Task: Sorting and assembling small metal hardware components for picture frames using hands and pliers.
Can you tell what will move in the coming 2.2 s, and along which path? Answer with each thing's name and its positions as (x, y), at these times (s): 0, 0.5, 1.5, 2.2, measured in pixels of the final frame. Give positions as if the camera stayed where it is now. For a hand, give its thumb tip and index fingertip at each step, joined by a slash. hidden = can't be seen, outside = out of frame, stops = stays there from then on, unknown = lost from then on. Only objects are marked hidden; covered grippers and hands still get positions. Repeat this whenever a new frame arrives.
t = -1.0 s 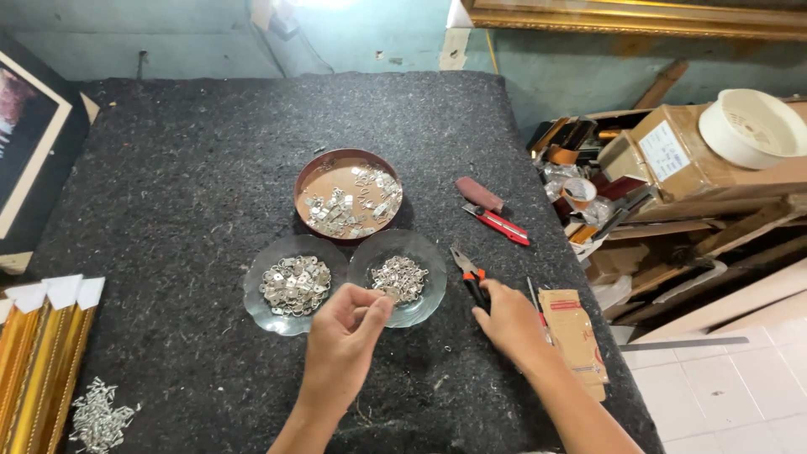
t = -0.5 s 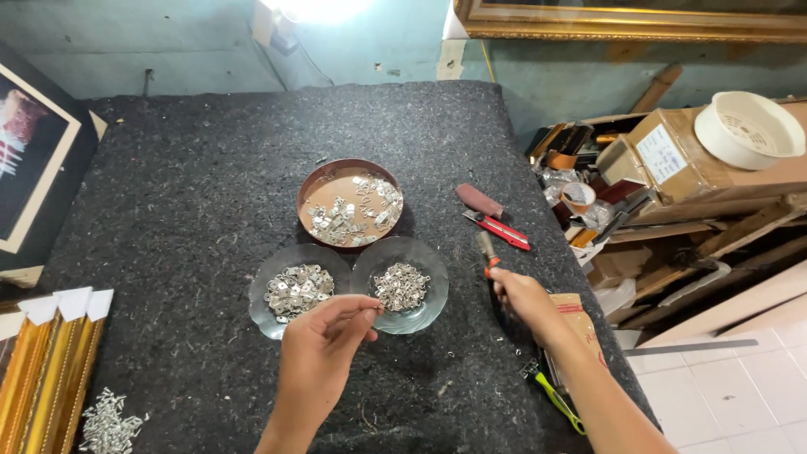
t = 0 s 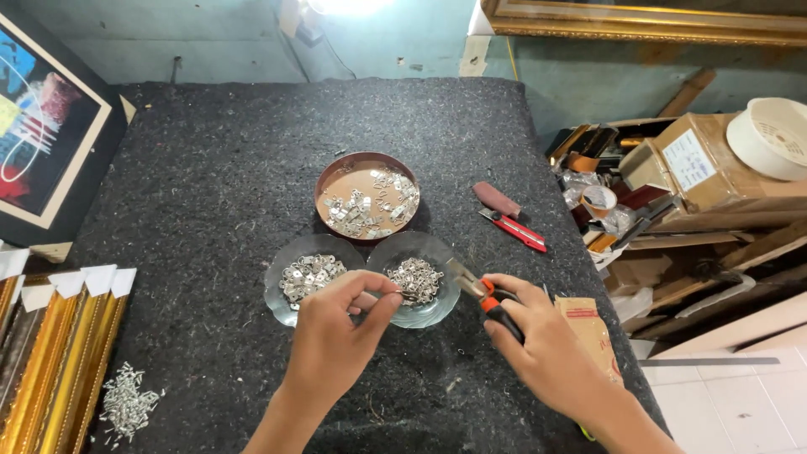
pliers with orange and black handles: (487, 298) (460, 322) (468, 326) (479, 311)
small metal frame hanger piece: (398, 291) (404, 307) (403, 306) (377, 303)
left hand: (395, 297)/(397, 296) (400, 309)/(402, 307) (401, 307)/(403, 319) (381, 302)/(374, 318)
right hand: (488, 324)/(484, 314) (470, 350)/(471, 330) (476, 350)/(471, 328) (479, 330)/(502, 344)

